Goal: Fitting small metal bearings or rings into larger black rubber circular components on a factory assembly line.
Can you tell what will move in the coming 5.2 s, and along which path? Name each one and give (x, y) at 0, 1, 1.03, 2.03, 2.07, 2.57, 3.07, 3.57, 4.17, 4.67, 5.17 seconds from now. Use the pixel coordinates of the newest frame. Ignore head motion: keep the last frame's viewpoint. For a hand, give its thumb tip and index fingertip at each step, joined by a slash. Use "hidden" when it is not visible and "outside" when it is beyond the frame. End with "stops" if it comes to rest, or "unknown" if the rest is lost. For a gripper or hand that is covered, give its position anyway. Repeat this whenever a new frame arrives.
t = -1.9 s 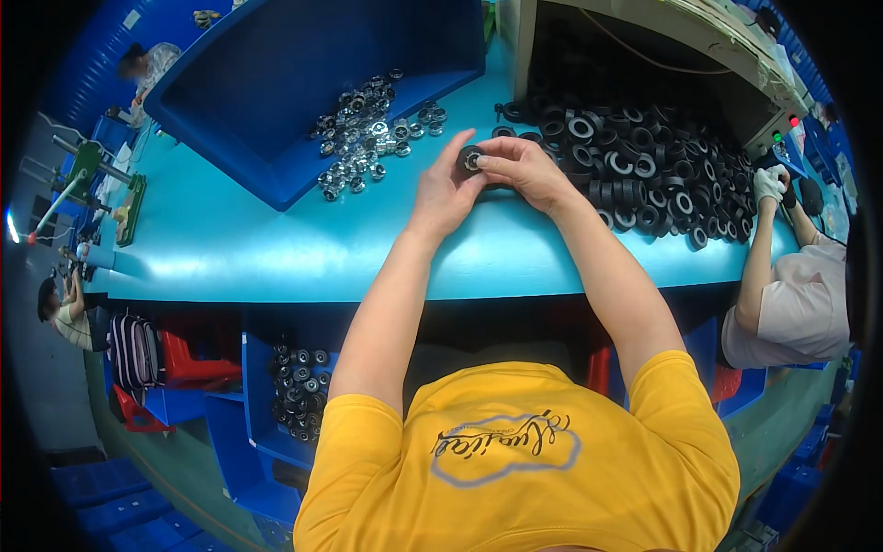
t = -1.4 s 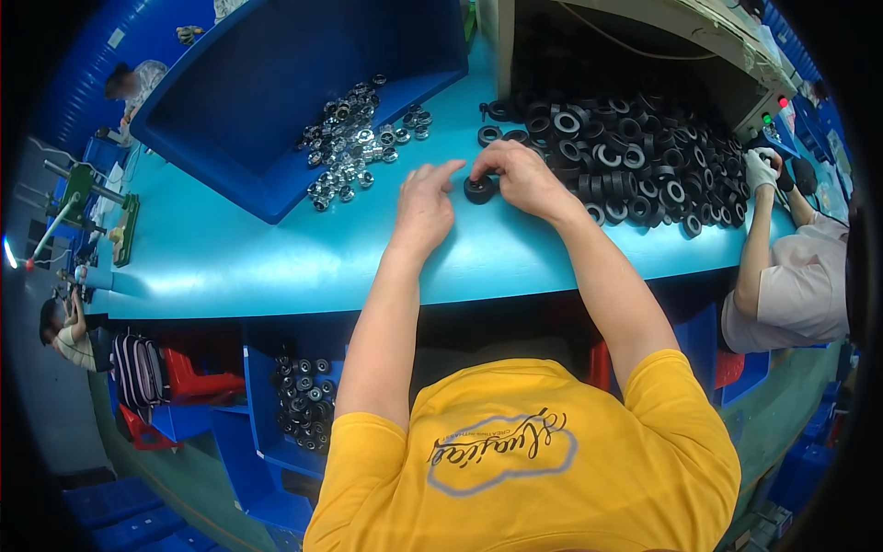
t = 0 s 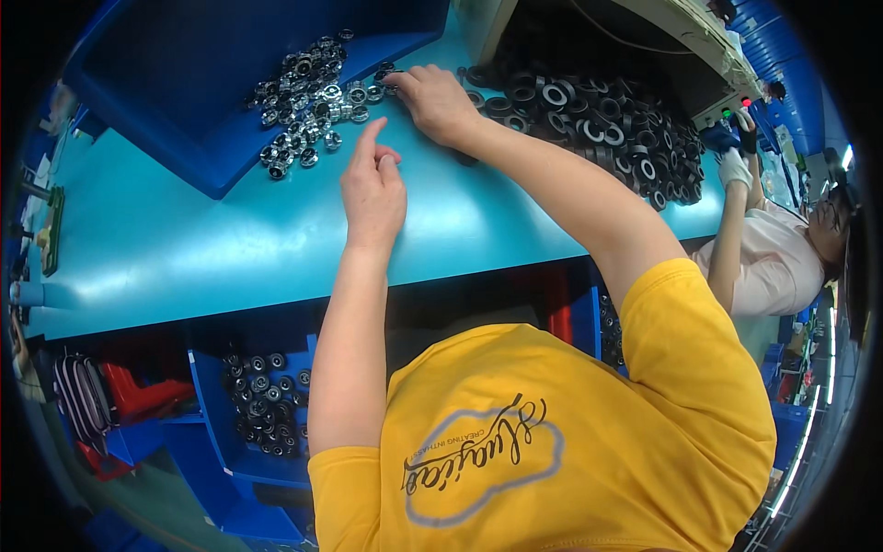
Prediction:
black rubber wheel with metal hub: hidden (471, 152) (470, 150) (428, 140) (426, 139) (405, 135) (411, 123) (402, 129) (411, 137) (406, 134) (403, 136)
left hand: (386, 162)/(385, 124) (402, 159)/(404, 144) (404, 159)/(405, 145) (408, 111)/(410, 119) (403, 112)/(406, 119) (392, 112)/(389, 102) (396, 105)/(402, 119) (377, 109)/(392, 121) (386, 111)/(402, 124) (386, 110)/(392, 107) (382, 114)/(391, 120)
right hand: (403, 94)/(390, 80) (469, 168)/(459, 125) (469, 169)/(459, 125) (418, 115)/(408, 101) (414, 114)/(404, 100) (413, 106)/(403, 96) (421, 99)/(413, 83) (418, 101)/(404, 75) (423, 99)/(402, 75) (416, 99)/(400, 79) (414, 100)/(398, 74)

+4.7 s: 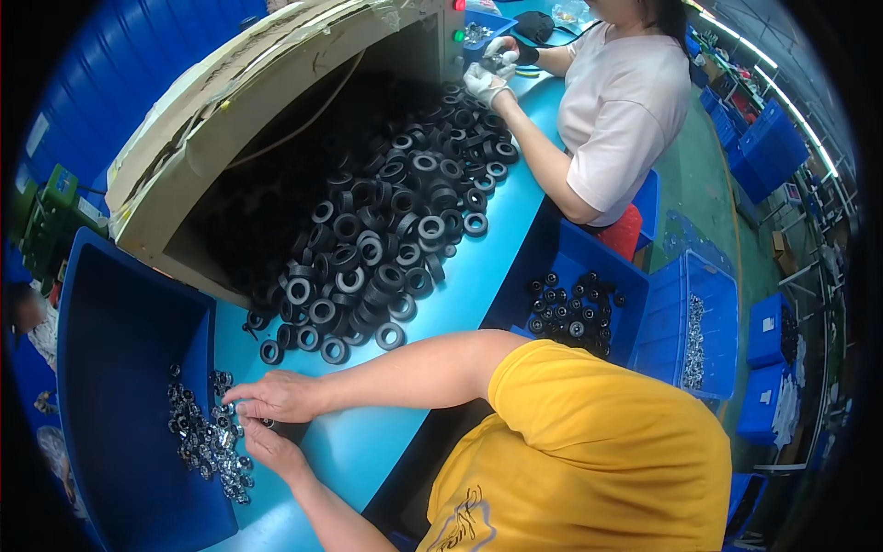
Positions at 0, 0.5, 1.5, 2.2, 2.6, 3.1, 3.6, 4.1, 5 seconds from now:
black rubber wheel with metal hub: (266, 420) (267, 423) hidden (268, 405) (260, 400) (267, 397) (270, 400) (246, 407) (252, 407)
left hand: (241, 420)/(246, 398) (243, 425)/(254, 407) (248, 415)/(266, 409) (249, 408)/(263, 402) (277, 399)/(250, 384) (286, 396)/(255, 390) (291, 399)/(258, 388) (229, 420)/(249, 389) (235, 416)/(253, 394)
right hand: (242, 410)/(223, 398) (242, 410)/(219, 398) (245, 398)/(225, 390) (241, 388)/(232, 384) (240, 372)/(236, 374) (241, 379)/(239, 376) (243, 385)/(236, 389) (240, 380)/(232, 380) (263, 416)/(238, 401)

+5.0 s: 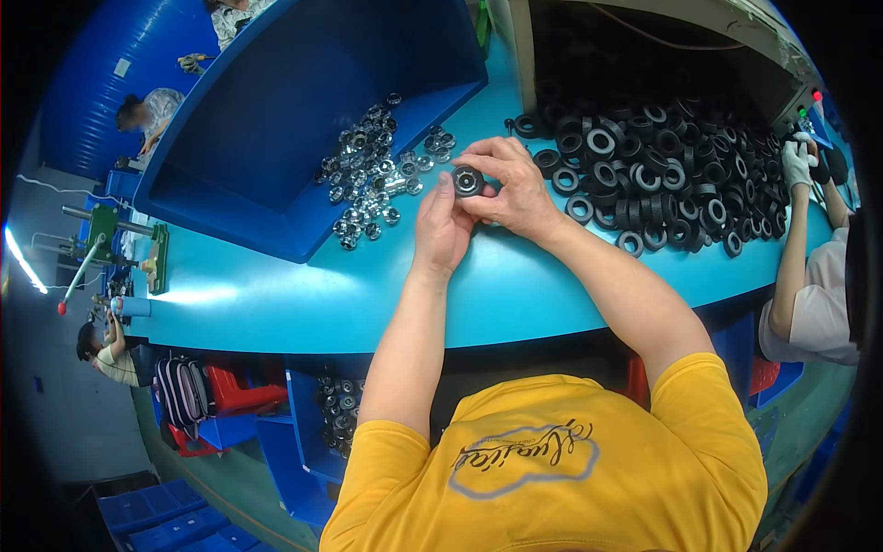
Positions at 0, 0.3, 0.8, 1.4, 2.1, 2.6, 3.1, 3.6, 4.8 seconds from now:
left hand: (443, 173)/(478, 173) (458, 180)/(473, 172) (460, 181)/(466, 167) (454, 182)/(459, 169) (455, 182)/(457, 163) (456, 182)/(450, 160) (473, 184)/(466, 155) (481, 196)/(473, 162) (482, 196)/(467, 159)
right hand: (466, 198)/(459, 165) (468, 196)/(459, 164) (470, 197)/(456, 167) (464, 205)/(451, 174) (463, 203)/(455, 171) (465, 200)/(459, 168) (474, 178)/(469, 168) stops

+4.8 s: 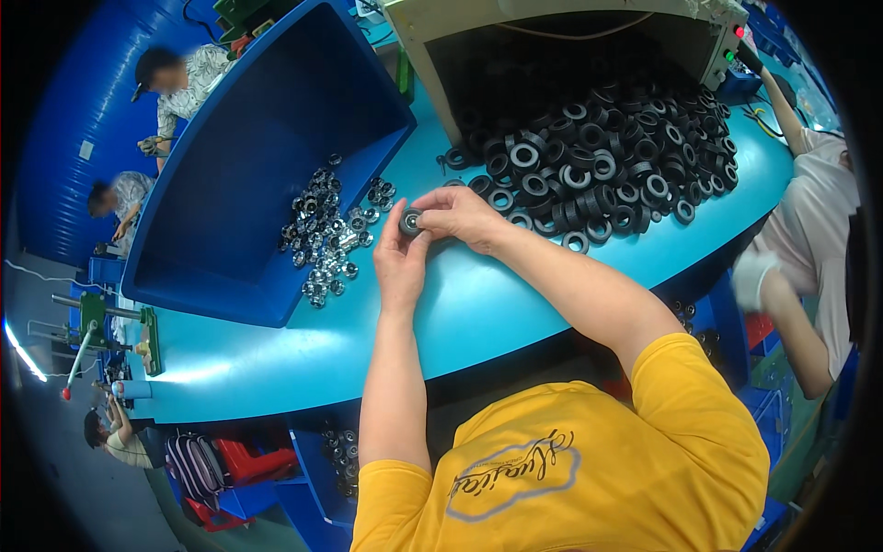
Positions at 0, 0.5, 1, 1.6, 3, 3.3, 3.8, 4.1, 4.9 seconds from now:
left hand: (427, 233)/(407, 202) (427, 234)/(417, 204) (426, 230)/(406, 200) (428, 230)/(407, 202) (539, 270)/(544, 260) (540, 271)/(547, 262) (540, 267)/(547, 260) (515, 247)/(520, 234) (374, 193)/(365, 179)
right hand: (418, 221)/(414, 212) (422, 218)/(418, 212) (420, 216)/(410, 209) (423, 215)/(411, 209) (467, 61)/(478, 50) (484, 41)/(492, 28) (467, 68)/(462, 47) (498, 107)/(496, 85) (415, 209)/(416, 192)

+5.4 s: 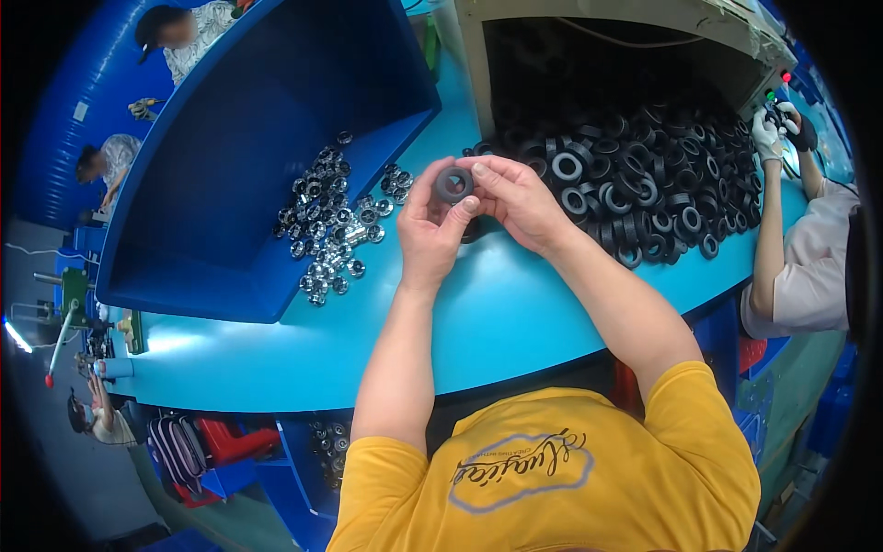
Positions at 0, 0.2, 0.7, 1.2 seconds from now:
black rubber ring: (454, 184) (455, 183) (411, 182) (395, 186)
left hand: (476, 200)/(453, 163) (477, 197)/(456, 163) (402, 185)/(424, 166) (367, 183)/(410, 168)
right hand: (475, 168)/(454, 168) (477, 167)/(456, 168) (466, 185)/(458, 172) (468, 219)/(456, 209)

